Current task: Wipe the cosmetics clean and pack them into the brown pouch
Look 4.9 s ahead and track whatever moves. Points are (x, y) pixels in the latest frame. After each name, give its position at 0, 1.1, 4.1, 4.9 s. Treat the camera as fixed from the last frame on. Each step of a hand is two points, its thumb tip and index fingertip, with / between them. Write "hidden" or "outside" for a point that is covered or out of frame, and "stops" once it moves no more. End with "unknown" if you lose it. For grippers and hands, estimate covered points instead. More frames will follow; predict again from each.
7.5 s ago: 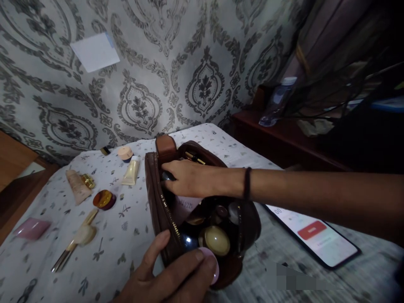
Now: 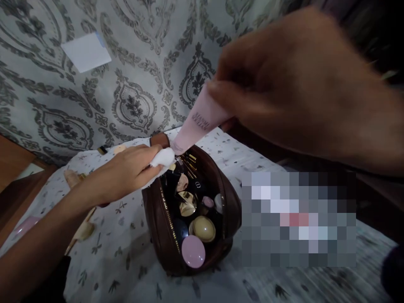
pale pink cosmetic tube: (199, 120) (160, 158) (151, 163) (151, 163)
white wipe: (162, 161) (162, 179) (55, 274) (26, 238)
left hand: (161, 163)/(155, 169) (154, 177)/(162, 177) (62, 269)/(71, 265) (28, 233)/(46, 222)
right hand: (220, 87)/(223, 103) (160, 152)/(154, 154) outside (84, 289)/(84, 291)

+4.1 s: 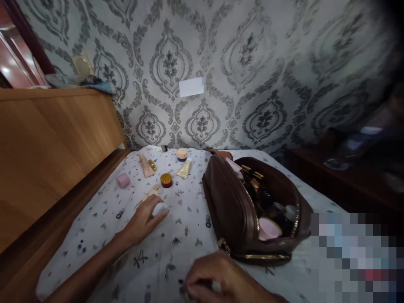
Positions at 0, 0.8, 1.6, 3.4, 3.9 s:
white wipe: (159, 209) (134, 183) (137, 198) (165, 200) (176, 203)
slim cream tube with metallic cap: (149, 194) (149, 194) (145, 189) (177, 218) (180, 231)
left hand: (166, 207)/(164, 210) (139, 180)/(142, 179) (142, 200)/(140, 203) (163, 190)/(167, 194) (180, 199)/(180, 191)
right hand: (182, 284)/(180, 295) (183, 223)/(175, 228) (179, 227)/(172, 229) (179, 230)/(173, 218) (176, 236)/(171, 231)

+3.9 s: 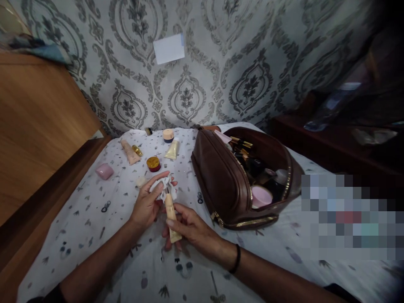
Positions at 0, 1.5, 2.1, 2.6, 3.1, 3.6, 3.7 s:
white wipe: (164, 187) (168, 210) (152, 210) (154, 209) (151, 209) (154, 209) (159, 211)
slim cream tube with metallic cap: (171, 215) (174, 210) (163, 209) (162, 210) (160, 209) (162, 209) (164, 212)
left hand: (167, 181)/(168, 173) (175, 216)/(176, 206) (152, 214)/(160, 204) (152, 214)/(158, 202) (151, 212)/(156, 202) (152, 212)/(158, 204) (156, 214)/(162, 205)
right hand: (166, 221)/(162, 215) (180, 212)/(176, 210) (177, 211)/(178, 213) (176, 213)/(176, 214) (175, 212)/(175, 214) (174, 214)/(172, 213) (174, 215)/(172, 214)

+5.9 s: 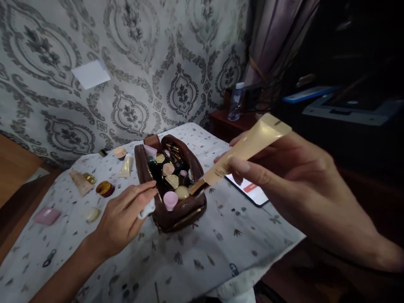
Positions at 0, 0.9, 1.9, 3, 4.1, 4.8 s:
white wipe: (147, 209) (145, 214) (147, 214) (148, 211) (101, 181) (85, 181)
slim cream tube with metallic cap: (243, 151) (155, 169) (166, 177) hidden hidden hidden
left hand: (142, 204)/(158, 192) (142, 207)/(153, 195) (138, 207)/(155, 194) (137, 207)/(153, 193) (101, 185)/(106, 176) (99, 178)/(97, 176)
right hand: (229, 153)/(226, 155) (155, 162)/(164, 172) (152, 161)/(153, 165) (155, 170)/(147, 167) (157, 159)/(147, 163) unknown

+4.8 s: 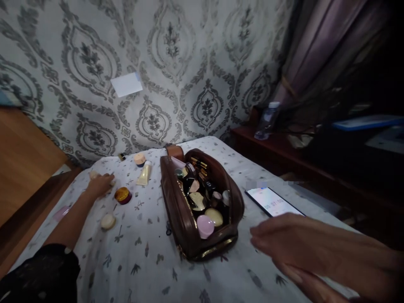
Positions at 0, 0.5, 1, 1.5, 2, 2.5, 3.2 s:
white wipe: (108, 187) (98, 185) (131, 240) (130, 250) (130, 259) (127, 260) (139, 254)
small gold bottle: (110, 185) (113, 190) (145, 239) (144, 257) (140, 257) (135, 254) (149, 246)
left hand: (116, 183)/(114, 179) (112, 182)/(110, 187) (142, 236)/(143, 220) (140, 233)/(149, 223) (139, 228)/(147, 229) (131, 229)/(141, 232) (147, 250)/(153, 242)

